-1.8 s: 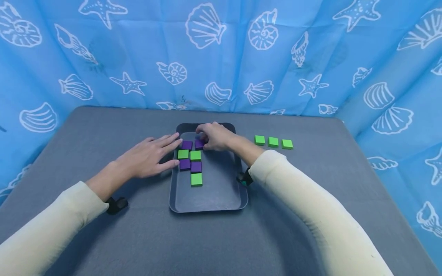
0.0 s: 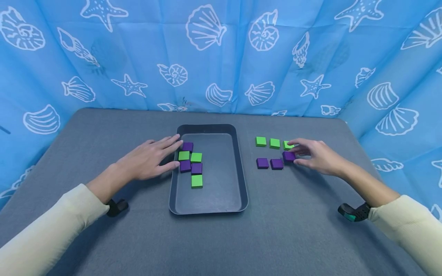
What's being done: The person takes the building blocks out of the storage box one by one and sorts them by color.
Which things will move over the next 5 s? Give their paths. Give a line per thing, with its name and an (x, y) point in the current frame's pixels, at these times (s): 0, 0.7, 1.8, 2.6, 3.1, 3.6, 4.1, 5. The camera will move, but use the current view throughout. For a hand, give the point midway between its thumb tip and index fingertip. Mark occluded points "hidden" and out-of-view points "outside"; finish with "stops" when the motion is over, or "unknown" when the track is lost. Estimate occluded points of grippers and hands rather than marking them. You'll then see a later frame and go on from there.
purple square block: (289, 156) (294, 164) hidden (293, 164) stops
green square block: (197, 181) (197, 181) (197, 181) (197, 181) (197, 181) (196, 181) (195, 181) (226, 165)
right hand: (295, 153) (301, 161) (260, 149) (212, 170) (200, 179) (199, 180) (198, 178) (229, 163)

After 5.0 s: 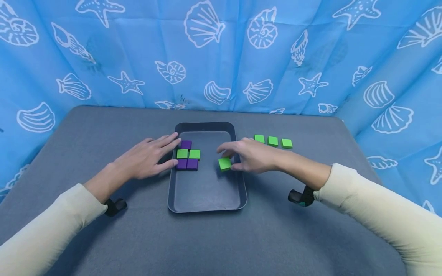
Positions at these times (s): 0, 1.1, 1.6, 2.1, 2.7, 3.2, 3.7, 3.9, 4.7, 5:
green square block: (224, 163) (290, 136) (301, 142) stops
right hand: (228, 161) (296, 135) (307, 141) (307, 144) (294, 131) (244, 130) (213, 149) (204, 151) (195, 152) (196, 152)

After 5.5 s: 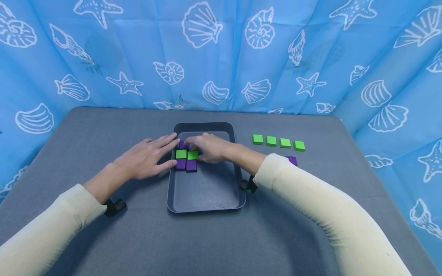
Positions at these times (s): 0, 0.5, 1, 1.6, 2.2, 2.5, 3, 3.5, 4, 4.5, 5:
green square block: (193, 155) (205, 158) (236, 149) (279, 141) (308, 143) (315, 146) stops
right hand: (194, 152) (206, 154) (239, 146) (284, 139) (313, 142) (321, 144) (319, 146) (317, 147) (308, 130) (258, 124) (221, 144)

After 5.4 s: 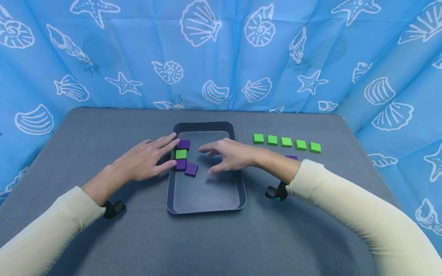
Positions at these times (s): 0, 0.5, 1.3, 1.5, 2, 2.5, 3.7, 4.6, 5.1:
purple square block: (191, 169) (191, 169) (190, 170) (190, 169) (196, 167) (230, 156) (303, 157) (306, 161) (306, 162)
right hand: (207, 162) (197, 167) (192, 167) (192, 165) (199, 164) (233, 153) (308, 153) (312, 158) (285, 143)

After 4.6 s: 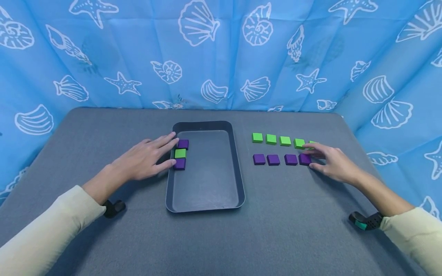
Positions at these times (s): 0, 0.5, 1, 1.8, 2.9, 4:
purple square block: (180, 163) (180, 163) (180, 163) (180, 163) (178, 168) (198, 165)
right hand: (311, 156) (284, 142) (229, 139) (191, 160) (184, 165) (202, 162)

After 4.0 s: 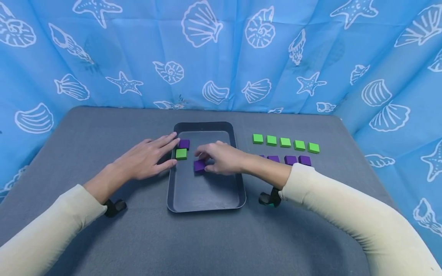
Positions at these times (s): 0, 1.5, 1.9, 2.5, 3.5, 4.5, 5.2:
purple square block: (200, 166) (313, 158) (318, 163) stops
right hand: (204, 163) (320, 156) (325, 161) (324, 163) (301, 141) (218, 140) (195, 150)

